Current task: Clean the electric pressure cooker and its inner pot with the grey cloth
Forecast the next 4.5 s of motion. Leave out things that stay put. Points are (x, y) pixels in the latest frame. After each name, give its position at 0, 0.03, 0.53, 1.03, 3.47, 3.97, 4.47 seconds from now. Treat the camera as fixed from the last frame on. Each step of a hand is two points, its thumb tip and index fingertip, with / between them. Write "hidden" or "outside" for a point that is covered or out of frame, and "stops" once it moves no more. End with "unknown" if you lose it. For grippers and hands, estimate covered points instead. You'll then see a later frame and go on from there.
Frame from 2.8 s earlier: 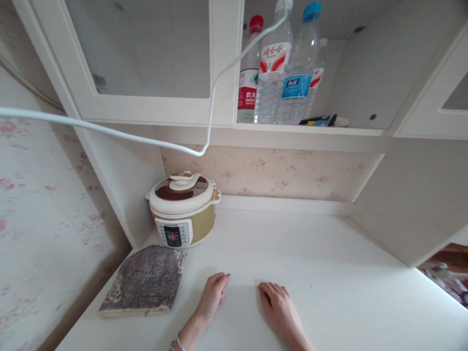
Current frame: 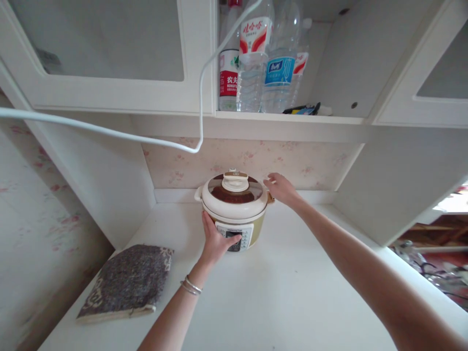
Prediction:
gold and white pressure cooker body: (235, 227) (235, 227) (238, 226) (245, 221) stops
white and brown cooker lid: (235, 193) (235, 193) (239, 194) (244, 189) hidden hidden hidden
left hand: (240, 235)/(205, 211) (240, 235)/(205, 211) (244, 235)/(213, 213) (249, 233)/(222, 210) (216, 196)/(215, 192) stops
right hand: (265, 180)/(267, 176) (262, 178)/(263, 174) (229, 169)/(235, 174) (233, 172)/(241, 173) unknown

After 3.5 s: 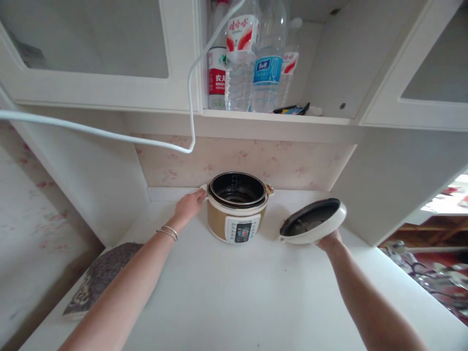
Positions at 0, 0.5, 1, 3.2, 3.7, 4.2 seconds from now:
gold inner pot with black lining: (237, 190) (237, 190) (237, 190) hidden (148, 215) (132, 236)
grey patterned cloth: (101, 275) (101, 275) (101, 275) (101, 275) (101, 275) (91, 302)

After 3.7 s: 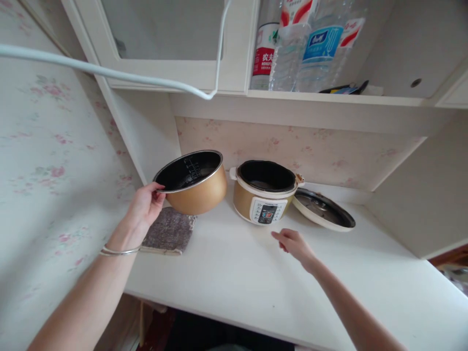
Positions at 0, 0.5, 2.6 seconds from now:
gold inner pot with black lining: (192, 182) (178, 197) (195, 204)
grey patterned cloth: (170, 231) (162, 235) (181, 203)
left hand: (163, 187)/(155, 185) (153, 201)/(145, 201) (174, 202)/(172, 196)
right hand: (272, 233)/(279, 244) (157, 258)/(160, 239) (190, 202)/(182, 199)

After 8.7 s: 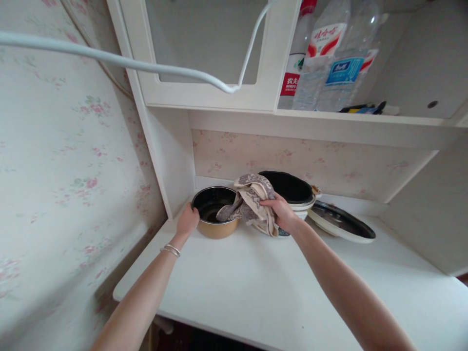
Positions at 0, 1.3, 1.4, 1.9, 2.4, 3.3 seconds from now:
gold inner pot with black lining: (216, 213) (218, 211) (218, 211) (211, 210) (212, 204) (215, 199)
grey patterned cloth: (252, 203) (284, 259) (290, 260) (245, 222) (231, 229) (230, 223)
left hand: (195, 208)/(193, 205) (196, 208)/(195, 204) (196, 209)/(193, 200) (200, 214)/(205, 213) (217, 212)/(220, 211) (219, 214)/(222, 211)
right hand: (260, 204)/(260, 193) (287, 272)/(282, 251) (297, 265)/(286, 249) (256, 225)/(259, 210) (232, 227)/(235, 213) (231, 222)/(236, 208)

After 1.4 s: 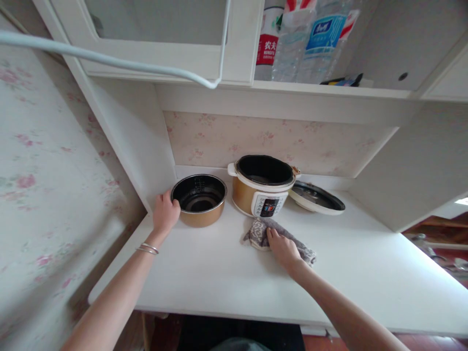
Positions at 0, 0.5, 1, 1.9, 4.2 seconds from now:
gold inner pot with black lining: (200, 200) (191, 200) (191, 193) (194, 188) (194, 190)
grey patterned cloth: (272, 238) (228, 208) (214, 216) (214, 210) (210, 215)
left hand: (174, 200)/(171, 191) (179, 205)/(185, 203) (197, 201)/(201, 200) (199, 203)/(203, 199) (178, 198)/(180, 196)
right hand: (278, 242)/(268, 229) (239, 210)/(241, 195) (215, 214)/(218, 200) (213, 210)/(218, 195) (209, 207)/(211, 201)

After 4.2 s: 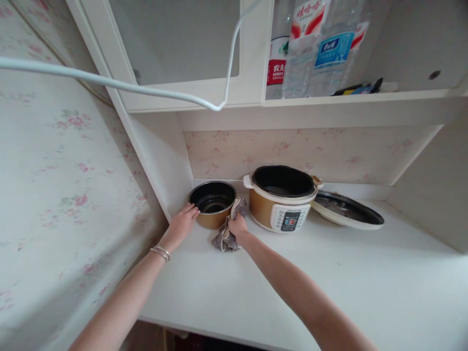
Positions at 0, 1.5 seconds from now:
left hand: (198, 212)/(200, 209) (212, 217)/(215, 207)

